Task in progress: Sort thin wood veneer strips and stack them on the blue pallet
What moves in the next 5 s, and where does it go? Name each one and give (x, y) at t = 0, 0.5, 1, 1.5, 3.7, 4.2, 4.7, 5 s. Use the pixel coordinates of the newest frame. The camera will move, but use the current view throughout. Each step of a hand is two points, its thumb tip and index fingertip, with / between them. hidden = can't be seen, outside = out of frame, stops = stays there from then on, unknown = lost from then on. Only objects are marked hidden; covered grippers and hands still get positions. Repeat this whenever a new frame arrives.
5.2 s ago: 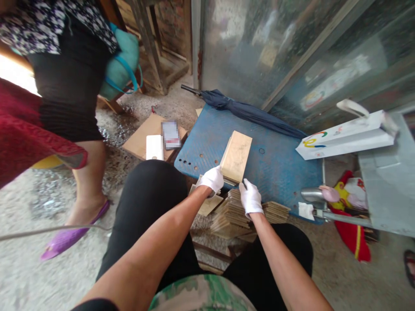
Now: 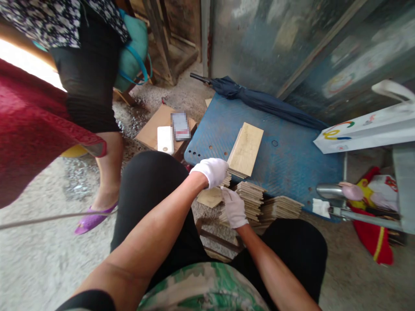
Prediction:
thin wood veneer strip: (246, 149) (246, 149) (246, 148) (247, 148) hidden (221, 214) (207, 205) (205, 203)
left hand: (227, 174)/(224, 174) (231, 174)/(232, 170) (231, 171)/(230, 171) (233, 169)/(232, 171) (231, 154)/(231, 160) (221, 153)/(222, 158) (223, 152)/(223, 157) (225, 153)/(225, 157)
right hand: (225, 190)/(222, 188) (256, 176)/(255, 173) (250, 169)/(246, 176) (250, 167)/(245, 177) unknown

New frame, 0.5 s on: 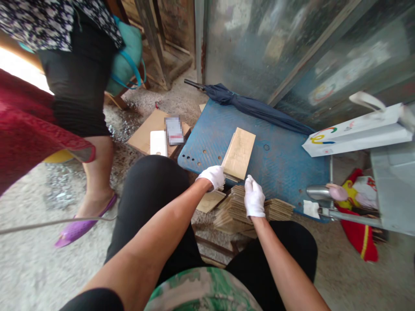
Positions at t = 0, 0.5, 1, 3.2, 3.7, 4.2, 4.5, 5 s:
thin wood veneer strip: (239, 153) (239, 153) (239, 152) hidden (215, 219) (201, 210) (199, 208) (212, 202)
left hand: (225, 178)/(225, 174) (225, 176)/(224, 175) (227, 174)/(226, 175) (224, 159)/(224, 165) (215, 157)/(216, 163) (216, 157)/(217, 162) (219, 158)/(219, 162) (221, 162)/(222, 167)
right hand: (249, 180)/(248, 177) (244, 173)/(240, 180) (243, 172)/(238, 181) unknown

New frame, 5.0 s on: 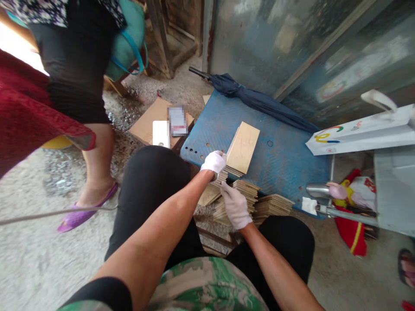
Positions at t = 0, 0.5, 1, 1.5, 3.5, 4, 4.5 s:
thin wood veneer strip: (243, 148) (243, 146) (244, 146) (243, 148) (271, 247) (287, 248) (276, 235)
left hand: (225, 156)/(226, 161) (229, 165)/(231, 163) (231, 166)/(231, 162) unknown
right hand: (224, 190)/(222, 183) (245, 174)/(248, 170) (243, 172)/(241, 169) (243, 171)/(241, 169) unknown

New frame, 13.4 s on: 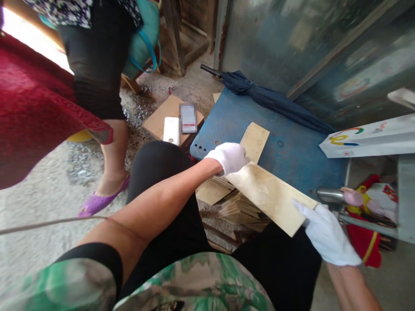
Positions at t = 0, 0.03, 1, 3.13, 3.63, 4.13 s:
left hand: (251, 160)/(240, 162) (250, 160)/(239, 162) (240, 161)/(235, 158) unknown
right hand: (301, 211)/(298, 205) (301, 211)/(298, 205) (209, 197)/(212, 199) unknown

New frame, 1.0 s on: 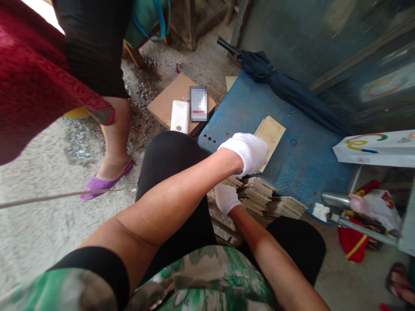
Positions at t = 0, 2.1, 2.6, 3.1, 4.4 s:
thin wood veneer strip: (269, 140) hidden (266, 143) (271, 142) (296, 166)

